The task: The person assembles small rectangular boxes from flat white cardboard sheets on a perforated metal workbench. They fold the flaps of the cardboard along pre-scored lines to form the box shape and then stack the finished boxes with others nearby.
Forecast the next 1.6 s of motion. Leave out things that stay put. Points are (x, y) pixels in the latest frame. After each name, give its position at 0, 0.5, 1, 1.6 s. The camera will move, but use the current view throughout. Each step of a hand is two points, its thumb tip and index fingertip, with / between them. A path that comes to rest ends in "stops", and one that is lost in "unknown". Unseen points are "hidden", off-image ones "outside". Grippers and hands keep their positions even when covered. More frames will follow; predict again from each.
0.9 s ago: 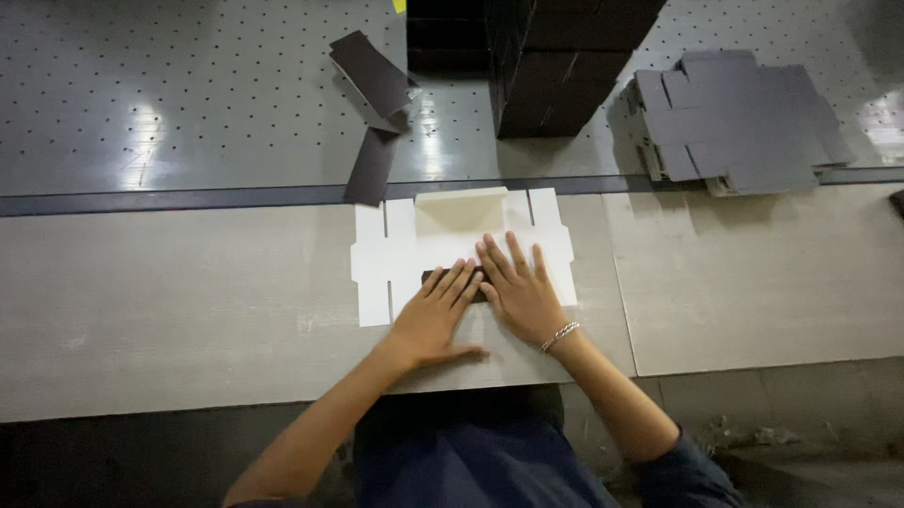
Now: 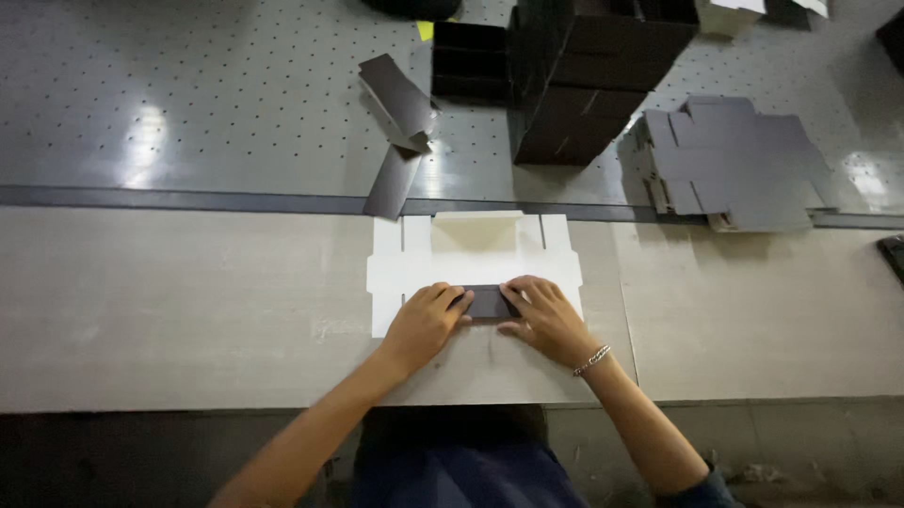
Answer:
white die-cut cardboard box blank: (475, 270) (478, 271) (477, 268) (520, 272)
left hand: (471, 318)/(469, 296) (468, 287)/(469, 277) (495, 293)/(492, 253) (488, 326)/(501, 323)
right hand: (498, 329)/(502, 292) (505, 280)/(506, 274) (498, 273)/(491, 244) (584, 263)/(599, 251)

